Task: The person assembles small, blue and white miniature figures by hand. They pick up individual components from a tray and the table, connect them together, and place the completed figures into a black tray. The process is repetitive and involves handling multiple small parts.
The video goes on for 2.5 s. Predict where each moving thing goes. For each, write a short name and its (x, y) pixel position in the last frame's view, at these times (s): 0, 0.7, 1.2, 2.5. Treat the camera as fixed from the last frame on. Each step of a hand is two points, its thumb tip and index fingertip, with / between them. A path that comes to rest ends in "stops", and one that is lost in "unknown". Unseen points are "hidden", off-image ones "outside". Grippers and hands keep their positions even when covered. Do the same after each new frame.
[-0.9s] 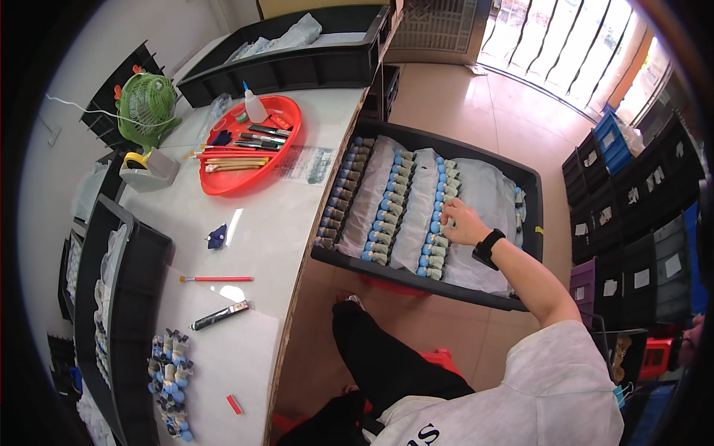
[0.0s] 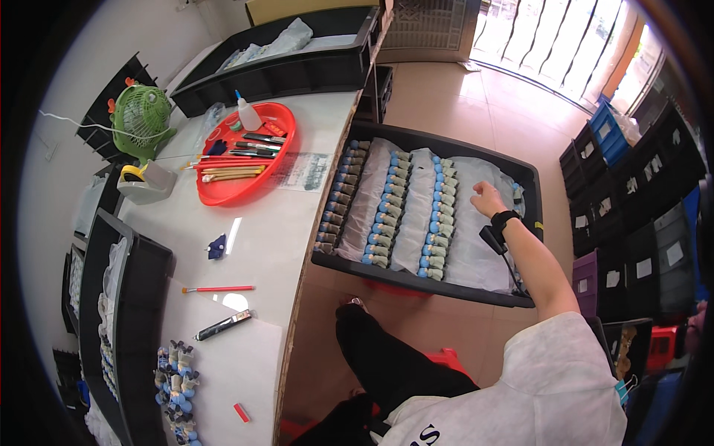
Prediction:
wide white padding sheet: (476, 225) (485, 227) (474, 210) (425, 217)
right hand: (472, 200)/(475, 190) (494, 256)/(504, 257) (446, 236)/(455, 204) (426, 145)/(459, 130)

